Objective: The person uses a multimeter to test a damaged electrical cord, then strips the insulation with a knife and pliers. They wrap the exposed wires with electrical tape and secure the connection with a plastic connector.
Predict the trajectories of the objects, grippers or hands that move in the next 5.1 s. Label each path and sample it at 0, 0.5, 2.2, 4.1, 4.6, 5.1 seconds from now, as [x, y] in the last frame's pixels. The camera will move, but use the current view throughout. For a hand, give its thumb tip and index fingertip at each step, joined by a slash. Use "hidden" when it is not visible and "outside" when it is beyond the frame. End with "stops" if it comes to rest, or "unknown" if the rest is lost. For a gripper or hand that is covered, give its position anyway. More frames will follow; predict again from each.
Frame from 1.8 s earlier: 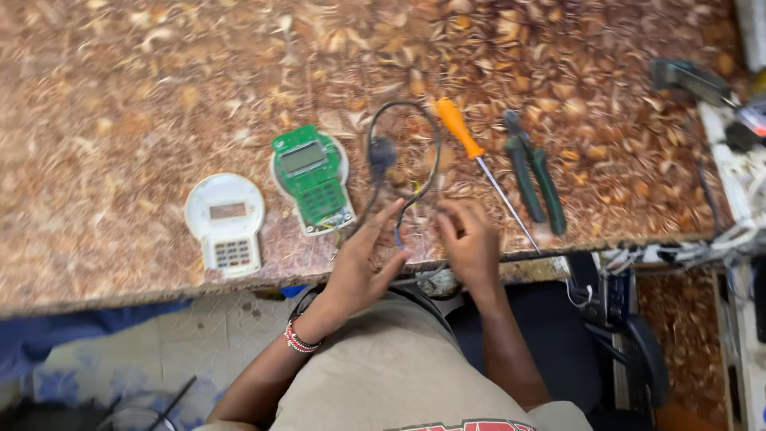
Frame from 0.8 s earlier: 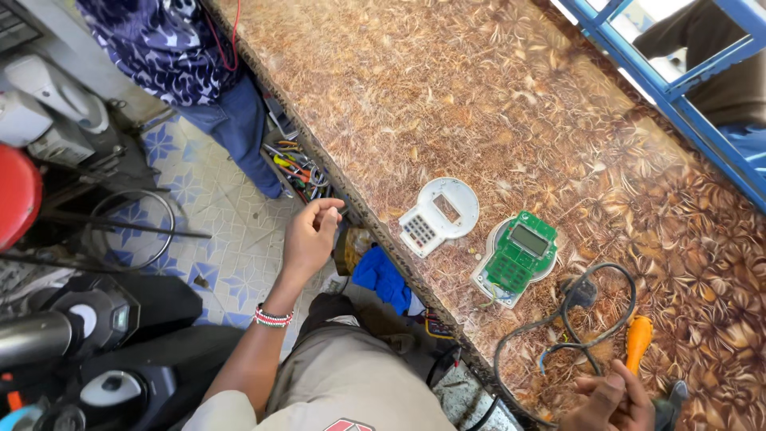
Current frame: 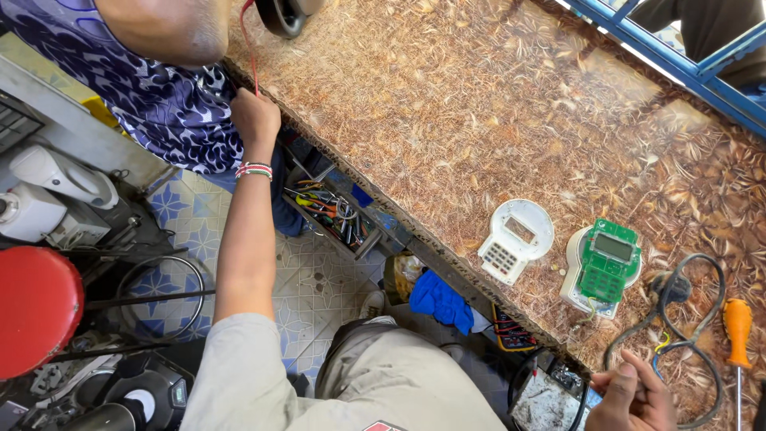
red digital multimeter: hidden hidden [182, 12] [443, 204] [493, 208] [507, 232]
red test probe with lead: [251, 54] [260, 66] [447, 146] hidden hidden outside
black test probe with lead: hidden [233, 83] [414, 134] hidden hidden hidden
left hand: [257, 93]/[255, 98] [255, 141]/[270, 150] [367, 219]/[381, 207] [416, 208]/[408, 186] [493, 204]/[477, 195] [498, 220]/[496, 199]
right hand: [632, 368]/[628, 358] [625, 353]/[622, 341] [475, 180]/[456, 183] unknown

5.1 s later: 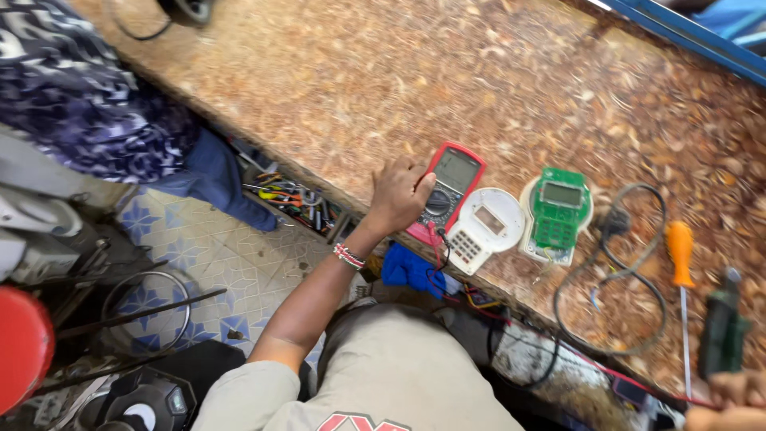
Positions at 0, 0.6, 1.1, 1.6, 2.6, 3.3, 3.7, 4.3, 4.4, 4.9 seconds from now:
red digital multimeter: [445, 193] [469, 201] [469, 201] [469, 201] [453, 200] stops
red test probe with lead: [676, 397] [573, 330] [551, 296] [539, 284] [619, 330] [591, 315] [528, 246] [521, 253] [521, 253] [534, 263]
black test probe with lead: hidden [589, 362] [584, 341] [637, 331] [644, 346] [612, 322] [621, 308] [595, 305] [592, 306] [618, 321]
left hand: [435, 182]/[435, 161] [582, 344]/[608, 319] [576, 298]/[586, 288] [569, 295]/[580, 276] [435, 228]/[436, 200] [561, 327]/[563, 294] [566, 263]/[576, 274] [558, 265]/[564, 263] [558, 263]/[563, 260] [569, 277]/[572, 268]
right hand: outside/[750, 413] [582, 383]/[544, 393] [629, 343]/[591, 304] [614, 318]/[606, 302] [649, 339]/[596, 321] [588, 314]/[579, 300] [641, 339]/[613, 289] [606, 318]/[591, 284] [606, 318]/[589, 285] [616, 327]/[609, 294]

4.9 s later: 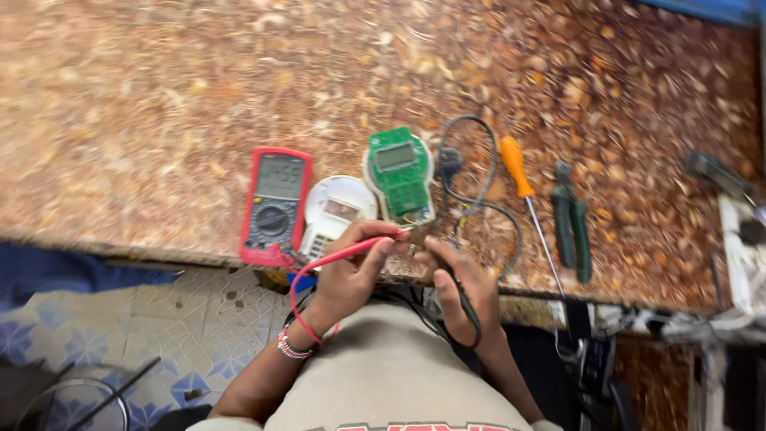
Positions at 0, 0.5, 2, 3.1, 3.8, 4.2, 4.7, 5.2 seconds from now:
red test probe with lead: [357, 248] [370, 246] [409, 232] [404, 225] [419, 238] [441, 267] [429, 246] [430, 245]
black test probe with lead: [448, 271] [507, 263] [445, 220] [530, 224] [505, 247] [509, 215] [548, 265] [515, 234]
black power cord with plug: [473, 194] [473, 194] [461, 182] [509, 190] [512, 188] [511, 182] [511, 180] [501, 179]
left hand: [392, 248]/[396, 234] [398, 249]/[395, 238] [445, 235]/[434, 227] [445, 223]/[435, 213] [449, 231]/[441, 226] [467, 263]/[467, 255] [459, 248]/[452, 240] [461, 246]/[454, 237]
right hand: [445, 279]/[435, 245] [499, 258]/[509, 234] [426, 219]/[446, 203] [536, 227]/[524, 225] [479, 249]/[488, 257] [484, 218]/[500, 220] [547, 257]/[536, 222] [491, 229]/[495, 225]

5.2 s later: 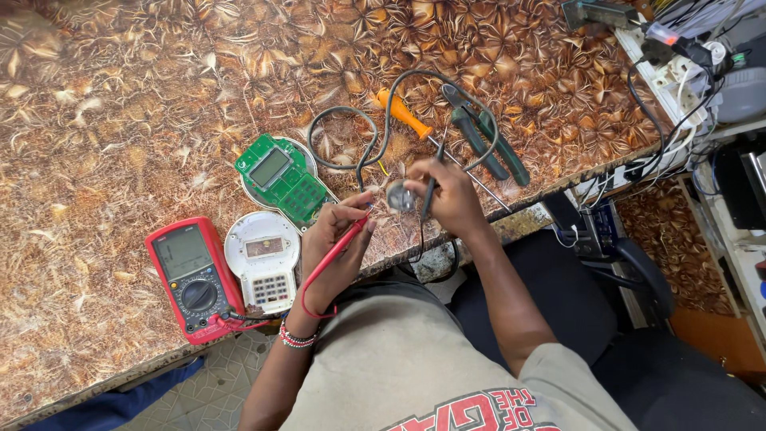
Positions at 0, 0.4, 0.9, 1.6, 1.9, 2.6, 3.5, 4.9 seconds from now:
red test probe with lead: [343, 243] [361, 244] [369, 243] [346, 245] [337, 244] [353, 249] [333, 254] [325, 247]
black test probe with lead: [432, 182] [424, 179] [447, 187] [442, 196] [437, 198] [434, 198] [432, 199] [434, 191]
black power cord with plug: [393, 138] [389, 134] [387, 132] [383, 133] [378, 134] [377, 133] [372, 138] [368, 137]
left hand: [373, 228]/[363, 223] [389, 230]/[382, 223] [397, 230]/[391, 222] [376, 233]/[367, 228] [371, 235]/[361, 228] [381, 231]/[381, 227] [361, 223]/[359, 220] [353, 222]/[348, 221]
right hand: [407, 190]/[411, 183] [400, 181]/[404, 175] [453, 195]/[425, 167] [413, 191]/[406, 184] [415, 192]/[404, 186] [412, 193]/[403, 188] [409, 195]/[400, 188] [405, 196]/[398, 199]

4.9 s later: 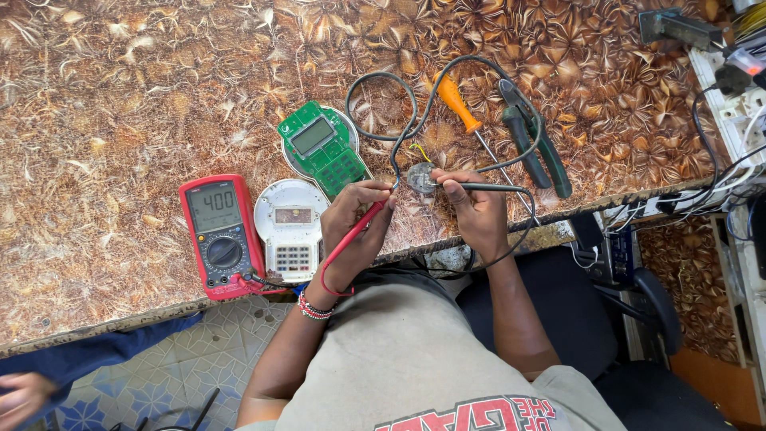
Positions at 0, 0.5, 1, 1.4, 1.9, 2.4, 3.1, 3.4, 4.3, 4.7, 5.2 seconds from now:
red test probe with lead: [361, 225] [353, 213] [372, 220] [382, 220] [378, 211] [373, 204] [382, 202] [374, 200] [371, 201] [370, 201] [370, 208]
black test probe with lead: [479, 187] [480, 187] [453, 211] [442, 213] [436, 212] [446, 213] [446, 209] [462, 202] [469, 192] [463, 189] [472, 187]
left hand: [394, 204]/[389, 203] [387, 200]/[379, 199] [409, 203]/[401, 199] [416, 206]/[409, 203] [413, 207]/[406, 200] [410, 198]/[398, 193] [423, 198]/[413, 190] [412, 196]/[402, 188] [408, 196]/[398, 189] [407, 197]/[397, 190] [410, 204]/[400, 198]
right hand: [448, 187]/[439, 189] [455, 187]/[440, 186] [423, 195]/[422, 183] [423, 190]/[419, 184] [416, 196]/[416, 177] [424, 190]/[419, 183] [429, 186]/[418, 179] [449, 190]/[436, 161] [444, 190]/[447, 185] [438, 187]/[442, 182] [447, 184]/[450, 173]

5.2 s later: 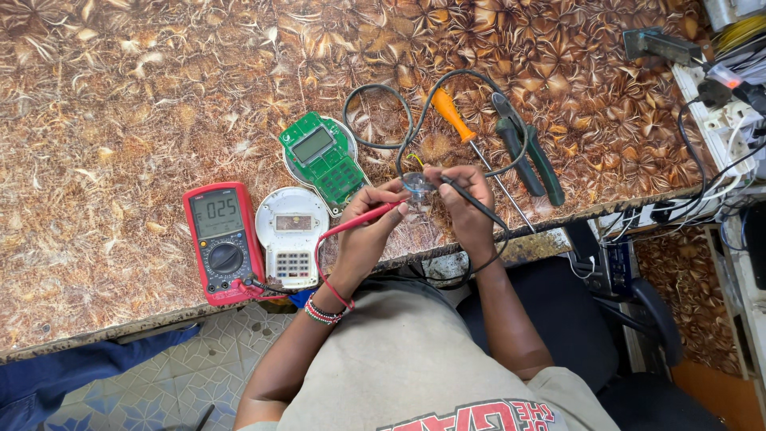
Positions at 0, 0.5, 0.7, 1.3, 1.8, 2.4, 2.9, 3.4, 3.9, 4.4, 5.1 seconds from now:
red test probe with lead: [369, 215] [360, 282] [360, 291] [562, 274] [490, 258] [489, 236] stops
black test probe with lead: [467, 195] [407, 280] [391, 282] [568, 256] [527, 245] [496, 237] stops
left hand: [407, 212]/[397, 206] [396, 280]/[404, 272] [389, 299]/[393, 290] [417, 292]/[430, 284] [433, 295]/[441, 282] [409, 361]/[407, 339] [318, 411]/[320, 382] [208, 342]/[198, 322] [134, 254]/[131, 249] [129, 303]/[125, 305] [317, 414]/[309, 417]
right hand: [442, 193]/[445, 182] [389, 277]/[386, 239] [392, 286]/[367, 264] [552, 277]/[543, 281] [500, 238]/[501, 239] [508, 260]/[513, 250] [338, 297]/[334, 302] [349, 324]/[344, 324] [465, 317]/[459, 317] [429, 326]/[425, 330] [322, 424]/[310, 396]

